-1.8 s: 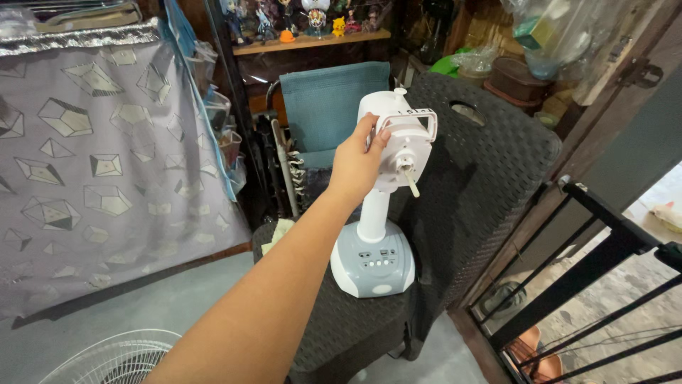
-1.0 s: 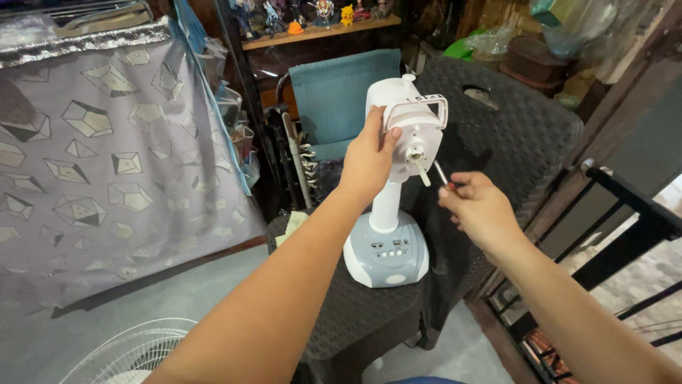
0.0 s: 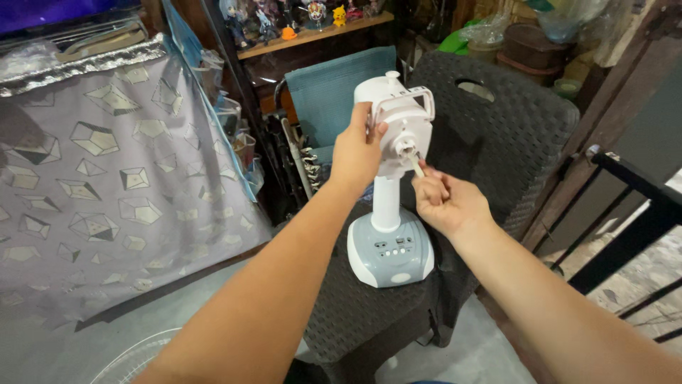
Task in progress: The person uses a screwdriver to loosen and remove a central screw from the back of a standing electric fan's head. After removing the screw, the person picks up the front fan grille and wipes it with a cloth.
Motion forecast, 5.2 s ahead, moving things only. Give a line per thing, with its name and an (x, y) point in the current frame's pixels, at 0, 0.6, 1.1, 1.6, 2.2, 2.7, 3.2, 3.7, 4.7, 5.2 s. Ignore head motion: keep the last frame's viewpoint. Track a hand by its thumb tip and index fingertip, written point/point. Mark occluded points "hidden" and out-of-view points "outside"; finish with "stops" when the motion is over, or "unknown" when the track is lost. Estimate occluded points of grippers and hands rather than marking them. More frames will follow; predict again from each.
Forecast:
red-handled screwdriver: (424, 169) (425, 179) (428, 178) (419, 171) (426, 176) (444, 174) (441, 175) (431, 176) (431, 175) (433, 168)
white and grey electric fan body: (397, 155) (400, 154) (400, 154) (399, 157) (409, 159) (409, 159) (417, 164) (418, 163) (413, 163) (410, 160)
left hand: (385, 122)/(375, 104) (396, 180)/(408, 187) (427, 174)/(431, 169) (421, 175)/(421, 183) (436, 176)/(422, 184) (383, 172)/(372, 168) (387, 126)/(380, 122) stops
right hand: (431, 169)/(430, 167) (426, 159)/(416, 175) (442, 135)/(447, 94) (421, 103)/(421, 102) (440, 192)/(426, 188) (447, 183)/(448, 184) (442, 180)/(439, 188) (437, 182)/(436, 182) (431, 176)/(439, 176) (429, 171)/(427, 185)

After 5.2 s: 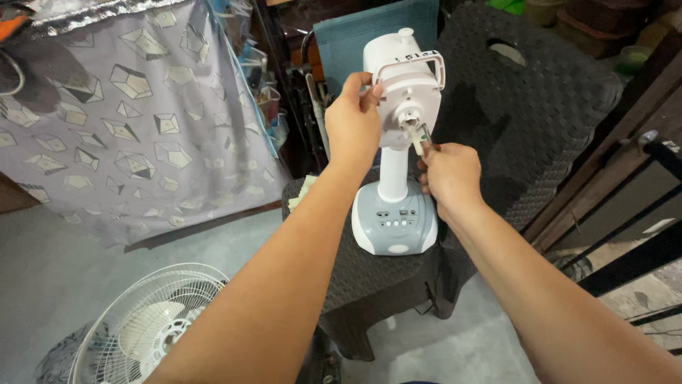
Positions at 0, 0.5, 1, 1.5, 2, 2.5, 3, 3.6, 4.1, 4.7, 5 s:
red-handled screwdriver: (430, 142) (428, 140) (447, 156) (417, 132) (419, 129) (414, 127) (413, 128) (412, 119) (419, 127) stops
white and grey electric fan body: (401, 130) (401, 130) (403, 130) (394, 128) (393, 127) (395, 126) (393, 123) (390, 113) (407, 112) stops
left hand: (379, 90)/(372, 82) (377, 87)/(372, 81) (381, 86)/(373, 80) (384, 84)/(377, 77) (384, 84)/(380, 76) (387, 82)/(381, 75) (385, 80)/(380, 72) (385, 80)/(379, 73) (378, 97)/(404, 118) (369, 87)/(418, 103) (367, 79)/(413, 87)
right hand: (426, 145)/(421, 160) (441, 142)/(433, 140) (453, 143)/(434, 160) (421, 135)/(427, 134) (420, 133)/(430, 133) (412, 133)/(425, 129) (405, 132)/(420, 128) (412, 112)/(414, 130) (405, 125)/(424, 124) (407, 128)/(425, 126) (406, 131)/(424, 127)

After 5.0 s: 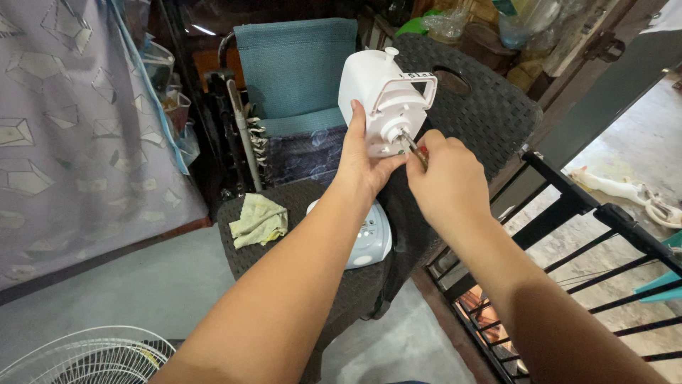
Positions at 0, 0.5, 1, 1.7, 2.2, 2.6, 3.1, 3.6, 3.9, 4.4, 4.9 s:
red-handled screwdriver: (419, 155) (420, 152) (418, 149) (416, 148) (414, 148) (407, 147) (430, 162) (418, 161) (424, 155) (420, 146) (418, 139)
left hand: (351, 102)/(383, 110) (355, 101)/(378, 120) (358, 101)/(382, 118) (353, 102)/(382, 118) (412, 144)/(412, 163) (414, 145)/(408, 151) (420, 139)/(412, 147) (427, 140)/(414, 147) (383, 131)/(395, 154) (399, 135)/(412, 140) (399, 132)/(408, 133)
right hand: (410, 156)/(425, 153) (411, 154)/(426, 153) (410, 152)/(426, 152) (422, 144)/(411, 145) (423, 132)/(437, 135) (425, 130)/(435, 133) (428, 175)/(430, 155) (422, 169)/(427, 171) (426, 158)/(431, 168) (416, 152)/(433, 165) (431, 132)/(419, 156)

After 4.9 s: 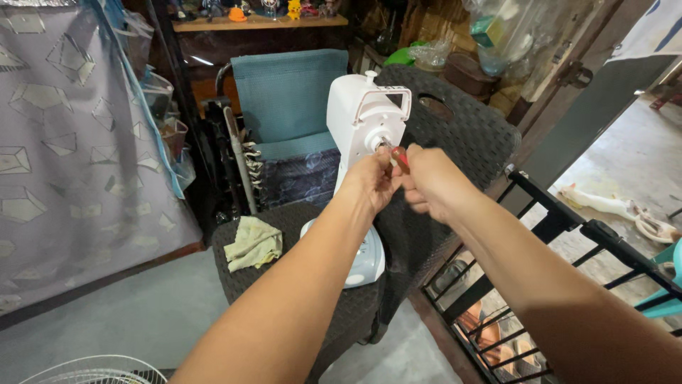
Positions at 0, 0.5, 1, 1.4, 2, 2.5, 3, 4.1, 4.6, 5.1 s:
red-handled screwdriver: (400, 157) (408, 154) (400, 152) (404, 158) (396, 147) (396, 148) (395, 144) (411, 177) (401, 176) (399, 174)
white and grey electric fan body: (362, 144) (362, 144) (370, 140) (374, 166) (368, 163) (369, 160) (369, 158) (371, 169) stops
left hand: (385, 151)/(393, 152) (382, 156)/(399, 159) (372, 144)/(377, 171) (387, 130)/(355, 86) (379, 113)/(360, 84) (379, 112)/(361, 86) (381, 113)/(362, 85) (382, 123)/(360, 92) stops
right hand: (412, 150)/(401, 172) (422, 146)/(423, 171) (406, 155)/(418, 166) (407, 161)/(420, 171) (393, 154)/(405, 166) (398, 144)/(393, 159) (400, 146)/(405, 146) (403, 175)/(417, 181) (393, 176)/(409, 183) (393, 178)/(412, 181)

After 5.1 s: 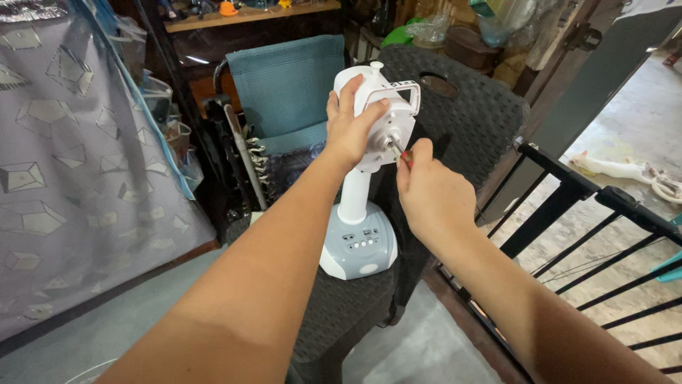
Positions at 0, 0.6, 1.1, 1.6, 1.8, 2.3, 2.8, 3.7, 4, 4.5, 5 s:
left hand: (385, 104)/(359, 75) (383, 108)/(360, 79) (384, 107)/(355, 77) (384, 105)/(357, 76) (384, 106)/(357, 76) (385, 106)/(355, 76) (386, 102)/(355, 72) (386, 109)/(357, 78) (383, 106)/(348, 73) (372, 115)/(360, 87) (370, 115)/(361, 89)
right hand: (399, 161)/(419, 164) (415, 152)/(416, 177) (385, 167)/(413, 156) (395, 162)/(414, 161) (398, 155)/(417, 163) (393, 156)/(418, 157) (391, 154)/(406, 161) (411, 145)/(403, 155) (399, 161)/(399, 167) (405, 164)/(425, 172) (401, 165)/(421, 174)

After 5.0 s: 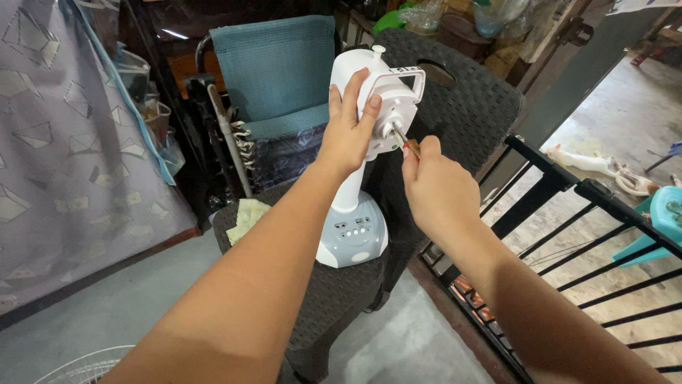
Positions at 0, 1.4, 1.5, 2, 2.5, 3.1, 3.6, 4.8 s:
left hand: (377, 98)/(366, 71) (376, 96)/(366, 69) (376, 94)/(365, 67) (373, 94)/(368, 72) (371, 88)/(367, 67) (374, 83)/(365, 72) (373, 69)/(343, 45) (370, 72)/(338, 51)
right hand: (407, 150)/(425, 161) (404, 150)/(423, 158) (402, 150)/(420, 157) (410, 134)/(417, 160) (419, 129)/(411, 150) (404, 147)/(423, 149) (401, 147)/(411, 157) (404, 143)/(420, 150)

